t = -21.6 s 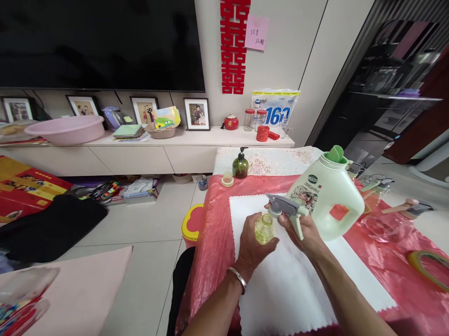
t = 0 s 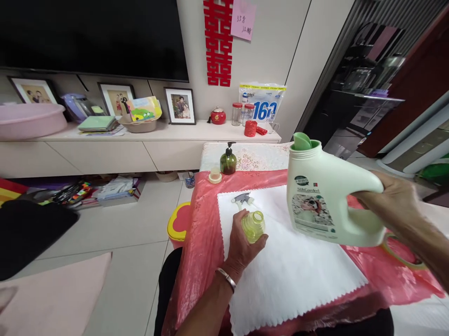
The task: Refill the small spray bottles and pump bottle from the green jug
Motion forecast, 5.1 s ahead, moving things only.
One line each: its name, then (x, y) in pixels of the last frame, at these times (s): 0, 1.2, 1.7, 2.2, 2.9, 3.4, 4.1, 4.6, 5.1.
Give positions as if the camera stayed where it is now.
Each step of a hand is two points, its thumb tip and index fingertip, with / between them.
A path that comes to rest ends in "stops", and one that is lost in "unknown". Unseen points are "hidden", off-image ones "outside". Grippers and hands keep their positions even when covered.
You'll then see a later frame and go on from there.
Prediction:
grey and pale green trigger spray head: (243, 200) (243, 200) (243, 199) (265, 186) (343, 171) (269, 202) (263, 209) (259, 210) (259, 212)
large pale green detergent jug: (326, 198) (300, 185) stops
left hand: (262, 235)/(246, 212) (262, 234)/(248, 211) (256, 231)/(243, 213) (257, 228)/(243, 212) (263, 231)/(249, 213) (263, 230)/(251, 213) (265, 231)/(252, 214) (266, 229)/(262, 213) (261, 232)/(255, 214)
right hand: (351, 188)/(350, 182) (306, 211)/(306, 206) (245, 203)/(250, 199) (265, 192)/(268, 194) (323, 183)/(316, 170) (268, 210)/(267, 210) (260, 216)/(257, 215) (256, 218)/(257, 212) (255, 219)/(252, 211)

